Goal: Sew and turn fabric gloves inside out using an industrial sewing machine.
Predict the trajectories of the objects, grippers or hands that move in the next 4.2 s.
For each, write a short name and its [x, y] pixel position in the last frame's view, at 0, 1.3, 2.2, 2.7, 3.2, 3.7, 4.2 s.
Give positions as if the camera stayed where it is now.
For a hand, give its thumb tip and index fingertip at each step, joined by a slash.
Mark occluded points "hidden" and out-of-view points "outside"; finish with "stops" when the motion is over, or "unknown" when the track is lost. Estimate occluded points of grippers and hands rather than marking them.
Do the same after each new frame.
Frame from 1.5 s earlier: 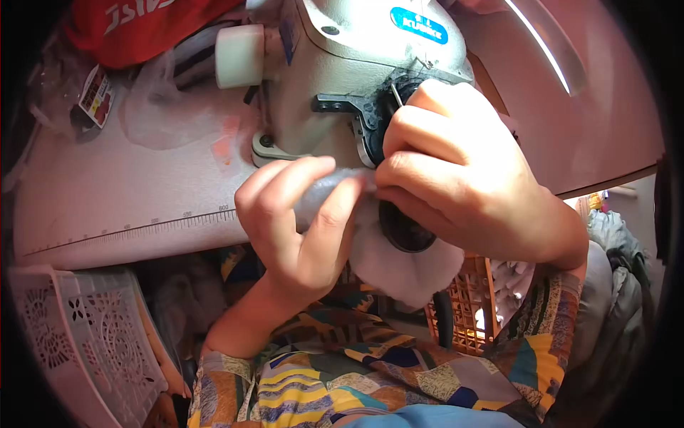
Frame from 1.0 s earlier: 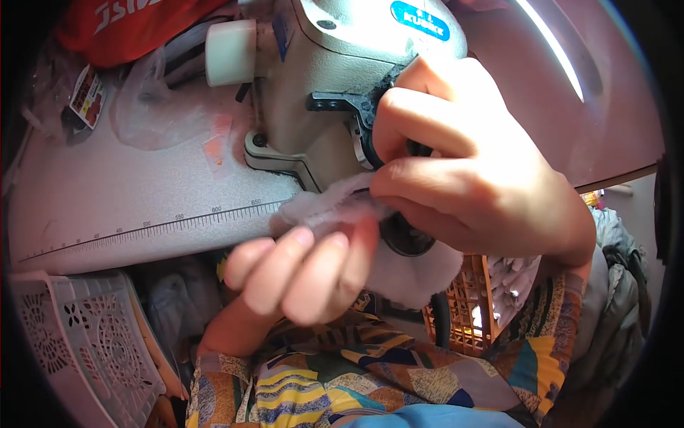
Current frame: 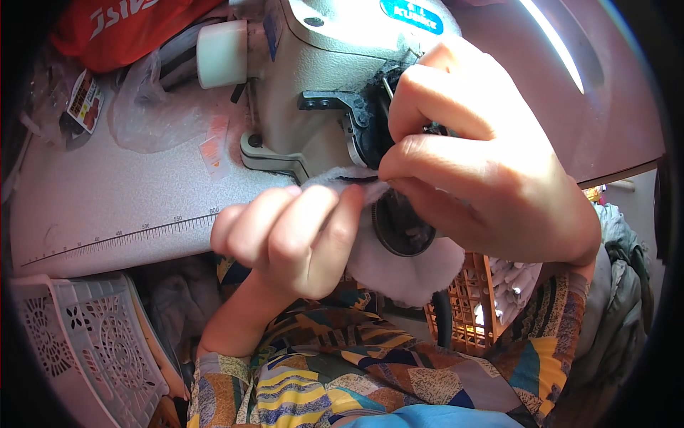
white fleece glove with black inside: [376, 241] [375, 245] [368, 230] [373, 233] [368, 234] stops
left hand: [339, 192]/[352, 196] [327, 214]/[321, 209] [336, 217]/[309, 211] [334, 217]/[317, 204] [339, 222]/[308, 211] stops
right hand: [415, 181]/[404, 172] [378, 208]/[366, 190] [410, 193]/[406, 166] [422, 211]/[413, 172] [413, 220]/[400, 185] [408, 209]/[395, 178] [407, 190]/[408, 164]

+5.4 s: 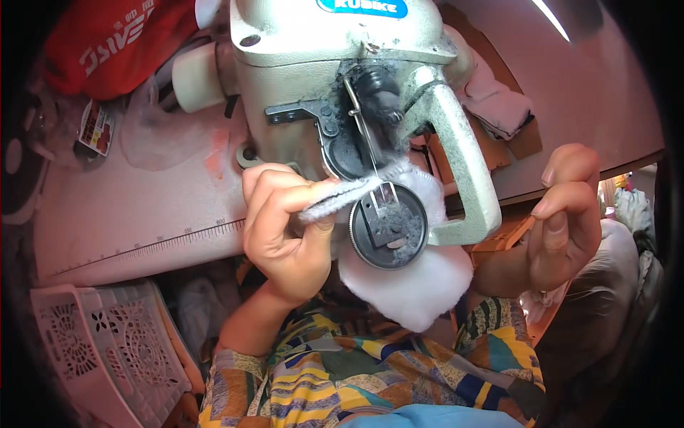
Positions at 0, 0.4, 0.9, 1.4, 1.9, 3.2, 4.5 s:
white fleece glove with black inside: [404, 276] [433, 264] [438, 262] [389, 284] [350, 295] [380, 281] [401, 274]
left hand: [350, 199]/[336, 187] [356, 210]/[341, 202] [371, 201]/[363, 193] [369, 207]/[356, 191] [332, 207]/[333, 196] [377, 342]/[386, 299] [394, 309]/[411, 305]
right hand: [549, 219]/[541, 212] [538, 213]/[527, 205] [531, 204]/[522, 198] [385, 213]/[387, 181] [349, 248]/[357, 217] [397, 234]/[396, 233] [405, 282]/[414, 258]

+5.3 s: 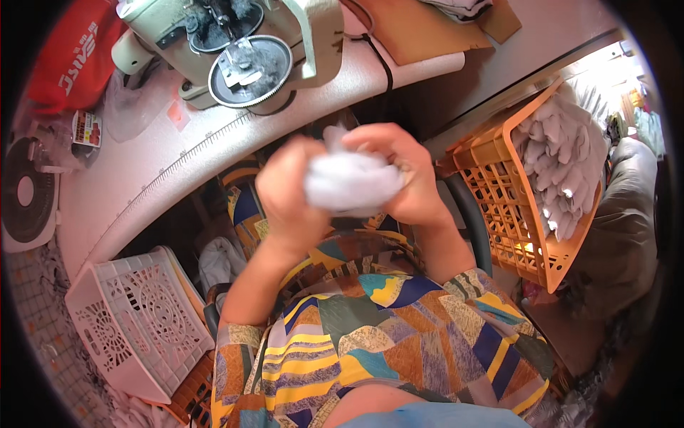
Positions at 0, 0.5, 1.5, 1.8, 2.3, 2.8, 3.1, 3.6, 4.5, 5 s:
white fleece glove with black inside: [353, 180] [368, 189] [365, 164] [351, 158] [376, 145] [394, 149] [407, 162] [382, 217] [314, 183] [314, 183]
left hand: [338, 178]/[332, 157] [374, 179]/[351, 133] [392, 204]/[387, 197] [352, 176]/[342, 162] [424, 212]/[426, 198] [418, 218]/[418, 217] [428, 243]/[429, 238] [327, 171]/[311, 167] [179, 130]/[179, 134] [332, 195]/[338, 202]
right hand: [347, 198]/[341, 143] [382, 179]/[386, 86] [370, 147]/[380, 119] [374, 194]/[382, 183] [436, 159]/[417, 133] [404, 159]/[359, 119] [464, 133]/[397, 79] [403, 135]/[330, 155] [395, 200]/[396, 196] [365, 198]/[358, 190]

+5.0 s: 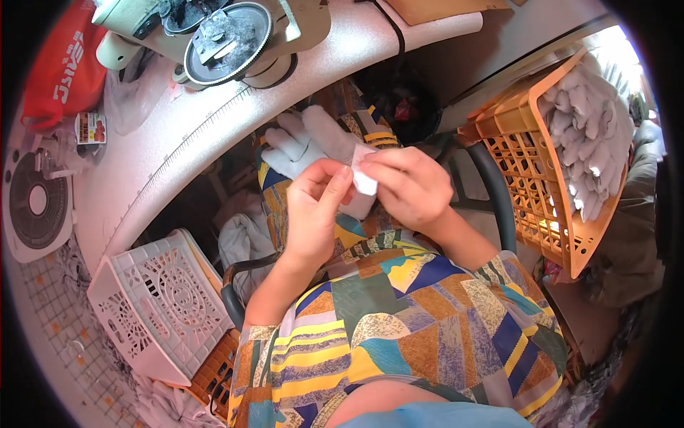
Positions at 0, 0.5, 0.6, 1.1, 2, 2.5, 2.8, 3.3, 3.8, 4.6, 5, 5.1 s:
white fleece glove with black inside: [318, 148] [337, 153] [347, 153] [301, 149] [305, 147] [300, 137] [254, 115] [258, 97] [281, 66] [309, 161] [631, 125] hidden
small white label: [363, 171] [361, 199] [354, 196] [312, 147] [291, 133] hidden hidden hidden hidden hidden hidden hidden
left hand: [345, 168]/[352, 175] [331, 177]/[337, 154] [322, 172]/[330, 146] [285, 138]/[288, 142] [284, 128]/[285, 121] [262, 112]/[251, 101] [193, 83]/[186, 84] [200, 71]/[190, 73] [180, 70]/[193, 67] [217, 123]/[229, 113] [288, 132]/[300, 140] [297, 135]/[307, 144]
right hand: [380, 169]/[371, 161] [376, 184]/[373, 176] [353, 173]/[351, 165] [321, 139]/[322, 127] [305, 130]/[307, 116] [292, 91]/[293, 59] [281, 41]/[278, 25] [291, 1]/outside outside [317, 125]/[319, 117] unknown

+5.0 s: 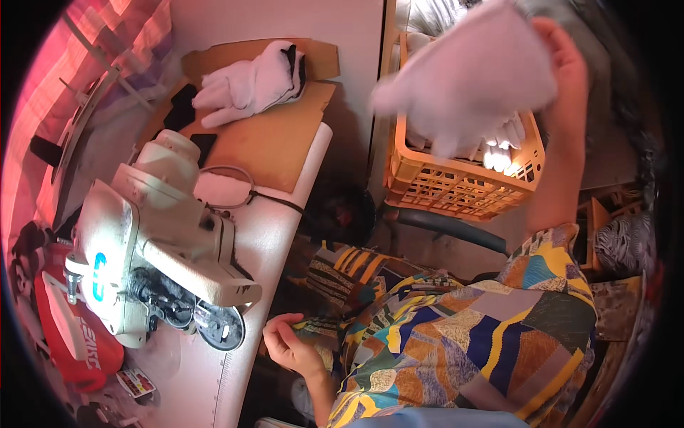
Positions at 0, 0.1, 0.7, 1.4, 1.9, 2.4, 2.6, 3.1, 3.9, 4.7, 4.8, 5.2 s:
white fleece glove with black inside: [470, 80] [508, 40] [527, 80] [480, 89] stops
white fleece glove with black inside: [254, 83] [254, 83] [254, 83] [254, 83] [237, 82] [315, 255] [345, 273] [323, 283] [320, 312] [291, 328] [294, 329] [290, 334]
left hand: [277, 320]/[289, 318] [284, 317]/[295, 317] [291, 315]/[299, 316] [303, 308]/[311, 308] [311, 328]/[316, 329] [298, 285]/[318, 254] [338, 275]/[330, 250] [308, 312]/[281, 293] [289, 342]/[293, 343] [256, 367]/[240, 364] [296, 363]/[262, 381] [304, 368]/[295, 367]
right hand: [541, 40]/[529, 23] [560, 15]/[553, 6] [542, 45]/[537, 46] [459, 22]/[459, 17] [255, 43]/[254, 42] [346, 286]/[338, 279] [384, 353]/[368, 348] [330, 298]/[318, 257] [331, 311]/[304, 274] [347, 310]/[329, 318] [342, 307]/[329, 307] [325, 346]/[326, 335]

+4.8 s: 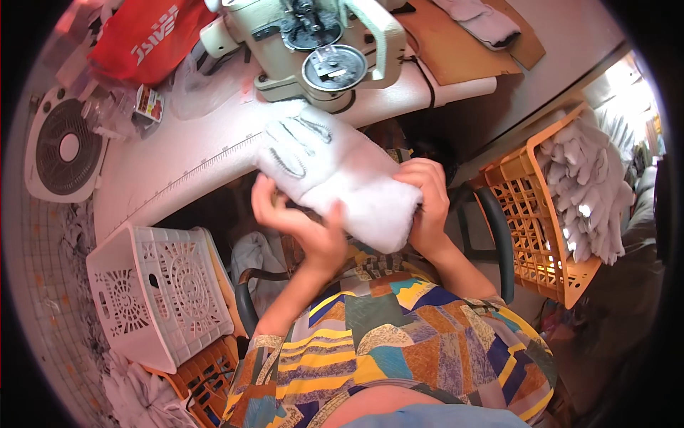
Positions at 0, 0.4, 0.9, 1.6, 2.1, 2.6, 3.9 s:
white fleece glove with black inside: [342, 173] [337, 171] [363, 168] [411, 139] [385, 197] [381, 193] [417, 166]
left hand: [324, 190]/[275, 178] [321, 204]/[317, 194] [375, 222]/[384, 202] [391, 150]/[379, 135] [381, 197]/[398, 172] [338, 174]/[367, 159] [409, 178]/[403, 178]
right hand: [398, 195]/[397, 180] [366, 200]/[383, 189] [397, 179]/[403, 158] [432, 170]/[454, 153] [412, 188]/[412, 165] [453, 186]/[420, 141] [422, 171]/[435, 160]

